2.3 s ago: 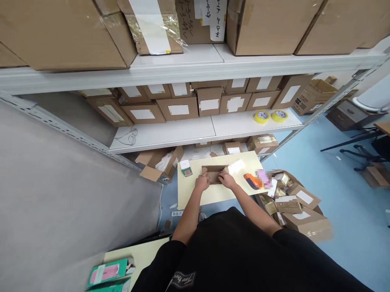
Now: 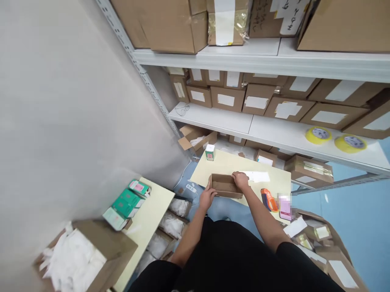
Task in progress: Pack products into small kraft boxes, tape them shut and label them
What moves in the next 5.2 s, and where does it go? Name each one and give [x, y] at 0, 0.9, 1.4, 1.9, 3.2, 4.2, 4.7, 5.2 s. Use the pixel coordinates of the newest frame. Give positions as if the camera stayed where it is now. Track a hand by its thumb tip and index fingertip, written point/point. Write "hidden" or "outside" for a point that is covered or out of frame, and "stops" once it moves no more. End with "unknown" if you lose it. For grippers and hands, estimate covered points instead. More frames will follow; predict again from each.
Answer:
small kraft box: [225, 186] [159, 245] outside outside outside [229, 188] [224, 164] [223, 165]
bunch of white paper filler strips: hidden hidden hidden hidden outside [228, 190] [222, 165] [224, 165]
left hand: [215, 193]/[216, 192] [163, 264]/[162, 260] outside outside outside [217, 197]/[219, 196] [216, 172]/[217, 170] unknown
right hand: [233, 175]/[232, 176] [163, 230]/[157, 222] outside [60, 289]/[66, 271] outside [239, 184]/[239, 174] [226, 162]/[229, 155] [206, 151]/[208, 147]

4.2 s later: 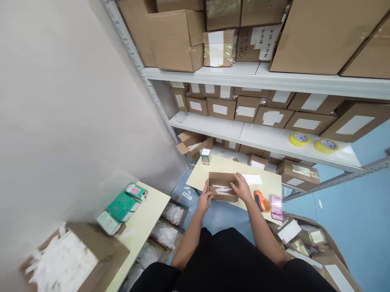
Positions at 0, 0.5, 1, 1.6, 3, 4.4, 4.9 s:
small kraft box: [223, 187] [218, 165] [218, 166] [218, 166] [221, 165] outside outside
green and white product carton: [206, 157] [206, 157] [206, 156] [203, 153] [221, 170] outside outside
bunch of white paper filler strips: [222, 189] [217, 166] [219, 167] [219, 167] hidden hidden hidden
left hand: [211, 197]/[214, 195] [211, 174]/[212, 172] unknown
right hand: [232, 183]/[232, 174] [220, 163]/[223, 157] [203, 155]/[204, 151] [201, 157]/[205, 148] [229, 173]/[232, 163] [90, 290]/[81, 284] [81, 278]/[84, 270]

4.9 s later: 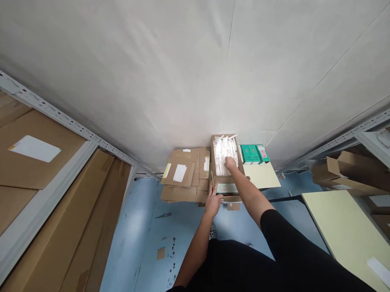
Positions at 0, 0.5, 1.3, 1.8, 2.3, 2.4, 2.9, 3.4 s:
small kraft box: [227, 189] [231, 191] [294, 205] [375, 244] outside outside [377, 229] [371, 227]
green and white product carton: [226, 188] [231, 191] [294, 208] [372, 246] outside [389, 238] [373, 228] [368, 227]
bunch of white paper filler strips: hidden [240, 168] [295, 204] [375, 243] outside outside [376, 229] [372, 228]
left hand: [221, 200]/[224, 200] [223, 202]/[225, 202] [281, 215]/[281, 215] [344, 239]/[344, 239] [363, 233]/[362, 234] [359, 227]/[358, 228] [353, 213]/[352, 204] [350, 225]/[355, 219]
right hand: [225, 163]/[225, 160] [241, 169]/[237, 166] [311, 216]/[310, 204] outside outside outside outside [369, 240]/[377, 244]

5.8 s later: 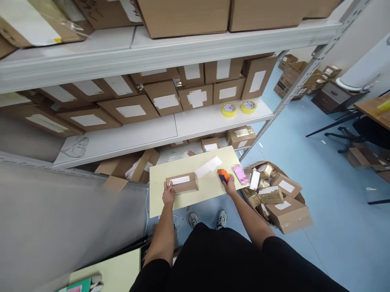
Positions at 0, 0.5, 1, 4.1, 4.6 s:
orange and blue tape dispenser: [224, 176] [186, 181] [187, 183] [183, 184] [206, 180]
right hand: [222, 180]/[224, 178] [186, 189]/[189, 183] [185, 191]/[189, 184] [179, 189]/[189, 182] [203, 184]/[212, 178]

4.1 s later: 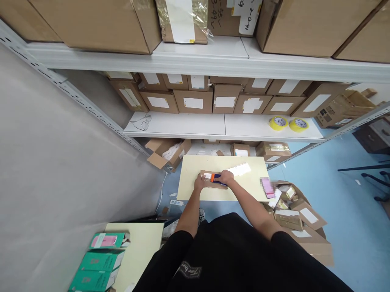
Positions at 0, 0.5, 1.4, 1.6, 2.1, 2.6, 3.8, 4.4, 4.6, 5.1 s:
small kraft box: [213, 180] [213, 179] [196, 180] [204, 184] [211, 181] hidden [208, 186] [209, 184] [210, 184] hidden
orange and blue tape dispenser: [216, 178] [238, 181] [193, 177] [201, 179] [236, 184] [225, 182] [209, 182] [220, 185] [231, 186] [226, 178]
left hand: [205, 174]/[202, 173] [203, 177]/[201, 177] [186, 174]/[188, 173] [193, 177]/[196, 177] [203, 177]/[204, 177] unknown
right hand: [213, 181]/[221, 177] [236, 183]/[244, 180] [189, 181]/[198, 175] [196, 184]/[205, 177] [233, 186]/[243, 187] [222, 185]/[230, 184] [207, 185]/[215, 182] [218, 187]/[226, 184] [228, 188]/[237, 188] [223, 180]/[233, 180]

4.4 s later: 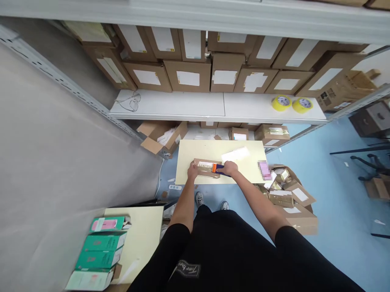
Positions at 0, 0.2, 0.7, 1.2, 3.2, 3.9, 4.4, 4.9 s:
small kraft box: [207, 168] [207, 168] hidden hidden [208, 160] [209, 153] stops
orange and blue tape dispenser: [218, 169] [229, 170] [224, 162] [195, 159] [241, 164] stops
right hand: [216, 171]/[224, 168] [227, 171]/[235, 171] [221, 164]/[231, 164] [191, 163]/[201, 158] [218, 162]/[216, 161] [223, 165]/[223, 158] [241, 155]/[239, 148] [238, 156]/[238, 147]

